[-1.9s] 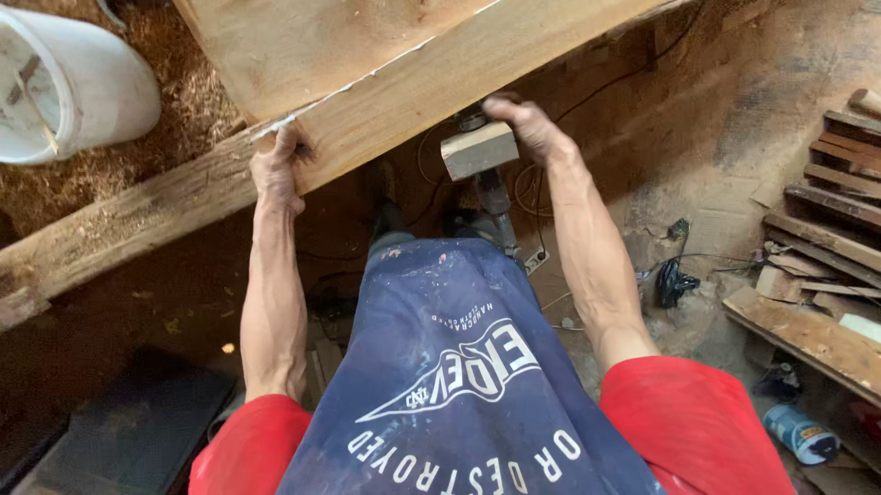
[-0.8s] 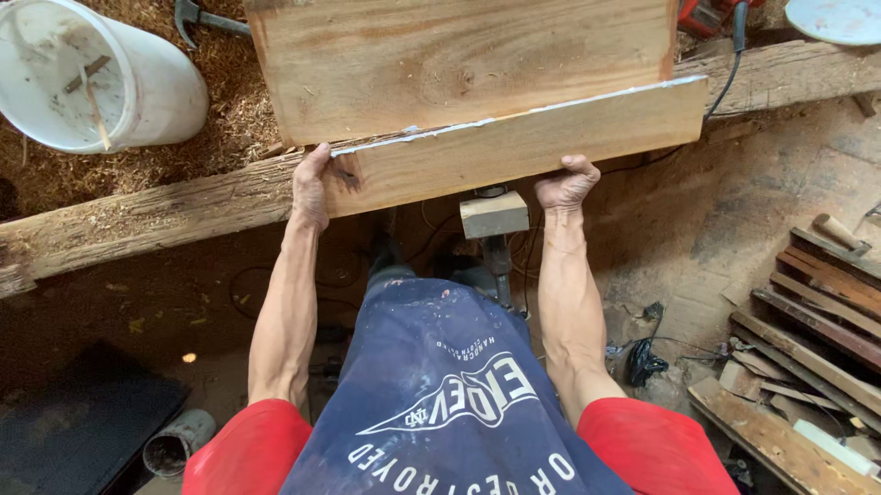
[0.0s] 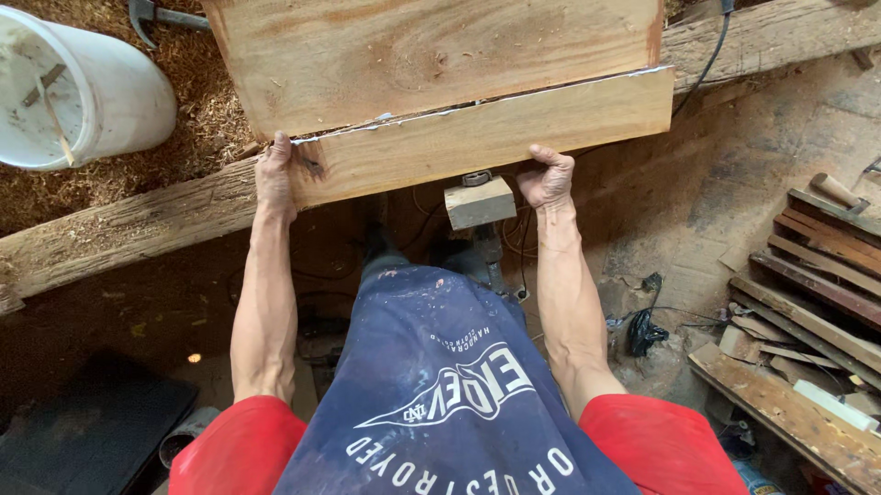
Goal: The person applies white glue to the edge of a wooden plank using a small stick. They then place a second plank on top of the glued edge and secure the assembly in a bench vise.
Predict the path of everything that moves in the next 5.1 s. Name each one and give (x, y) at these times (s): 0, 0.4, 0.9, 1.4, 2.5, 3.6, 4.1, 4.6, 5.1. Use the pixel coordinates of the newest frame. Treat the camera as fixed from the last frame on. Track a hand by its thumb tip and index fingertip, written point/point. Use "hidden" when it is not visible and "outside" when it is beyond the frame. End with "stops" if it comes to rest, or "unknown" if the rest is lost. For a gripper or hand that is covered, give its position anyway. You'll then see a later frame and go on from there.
narrow wooden plank: (479, 138) (473, 140) (475, 129) (471, 125) (424, 92) (422, 97) (433, 98) (448, 95) (441, 94)
metal vise crank handle: (505, 293) (505, 293) (505, 293) (505, 293) (450, 286) (504, 294) (452, 264) (518, 280) (491, 249)
left hand: (281, 134)/(300, 137) (267, 139)/(271, 134) (269, 143)/(275, 135) (268, 140)/(274, 134) (238, 94)/(248, 90) (241, 102)/(253, 100) (234, 109)/(239, 105) (243, 104)/(250, 100) (236, 102)/(247, 102)
right hand: (534, 149)/(533, 125) (529, 148)/(527, 128) (528, 132)/(527, 118) (538, 126)/(524, 124) (468, 296)/(473, 279) (553, 330)/(566, 299) (457, 250)/(451, 238) (546, 298)/(544, 275) (504, 242)/(504, 227)

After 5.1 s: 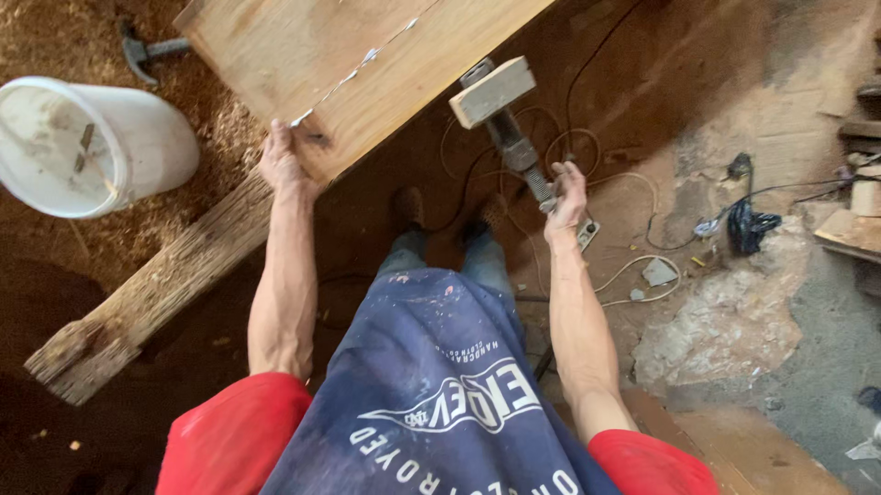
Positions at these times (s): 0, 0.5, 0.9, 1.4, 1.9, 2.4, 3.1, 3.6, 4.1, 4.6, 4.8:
narrow wooden plank: (458, 41) (466, 37) (461, 33) (459, 39) (458, 42) (462, 45) (452, 51) (452, 60) (459, 62) (447, 53) (444, 46)
metal vise crank handle: (559, 186) (533, 203) (537, 241) (605, 186) (553, 187) (503, 230) (607, 195) (546, 195) (520, 218) (499, 242) (504, 247)
left hand: (276, 124)/(285, 122) (273, 119)/(281, 121) (267, 113)/(273, 110) (266, 115)/(275, 109) (267, 127)/(273, 124) (273, 124)/(276, 122) (271, 118)/(276, 115) (262, 140)/(269, 135) (266, 142)/(273, 138) (265, 120)/(271, 116) (263, 115)/(267, 111)
right hand: (571, 173)/(566, 159) (519, 183)/(501, 194) (551, 239)/(540, 237) (653, 162)/(635, 153) (567, 157)/(558, 150) (468, 233)/(463, 235) (655, 170)/(634, 173) (554, 164)/(551, 157) (493, 197)/(489, 194) (454, 256)/(448, 262) (452, 276)/(474, 260)

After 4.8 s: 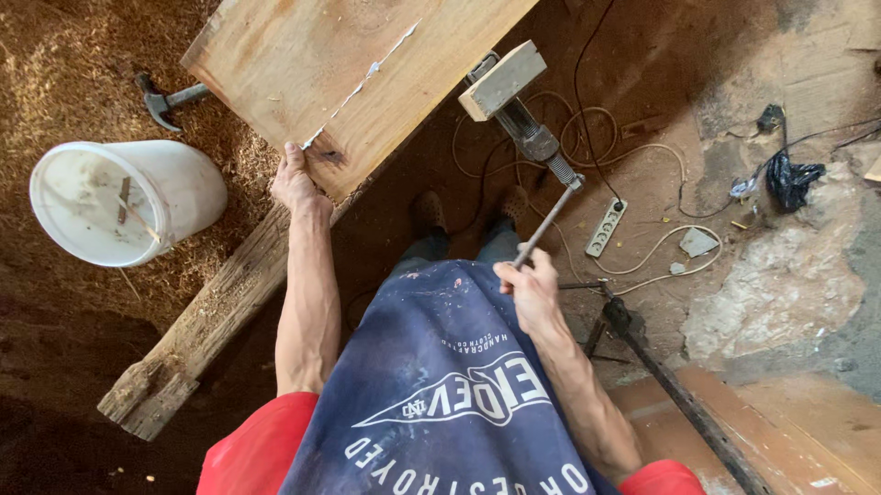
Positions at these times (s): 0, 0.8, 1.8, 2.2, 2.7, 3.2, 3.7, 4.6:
narrow wooden plank: (449, 44) (459, 43) (458, 40) (466, 50) stops
metal vise crank handle: (542, 230) (579, 223) (559, 198) (558, 206) (531, 212) (534, 215) (531, 226) (541, 230)
left hand: (290, 145)/(292, 141) (297, 156)/(299, 149) (281, 178)/(297, 168) (525, 193)/(548, 162) (520, 157)/(535, 142) (513, 153)/(535, 140) (513, 153)/(533, 141) (564, 167)/(561, 161)
right hand: (500, 266)/(517, 247) (558, 243)/(569, 243) (593, 176)/(596, 161) (535, 197)/(539, 185) (492, 212)/(518, 210) (489, 222)/(518, 222) (491, 237)/(533, 226) (494, 242)/(555, 226)

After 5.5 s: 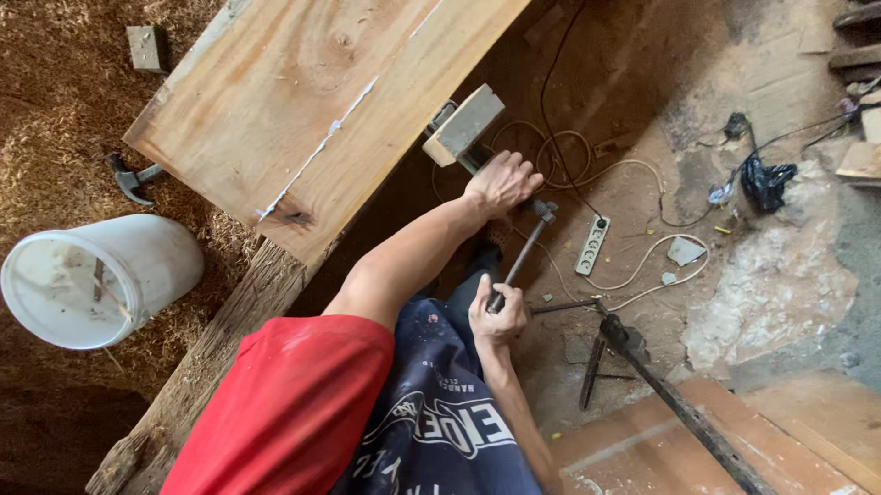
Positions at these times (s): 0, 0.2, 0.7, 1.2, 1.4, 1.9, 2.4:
metal vise crank handle: (522, 257) (525, 253) (547, 245) (590, 231) (593, 227) (576, 211) (581, 216)
right hand: (487, 278)/(499, 286) (493, 276)/(500, 280) (554, 268)/(545, 267) (626, 211)/(616, 216) (620, 200)/(612, 202) (581, 203)/(576, 206) (594, 186)/(589, 192)

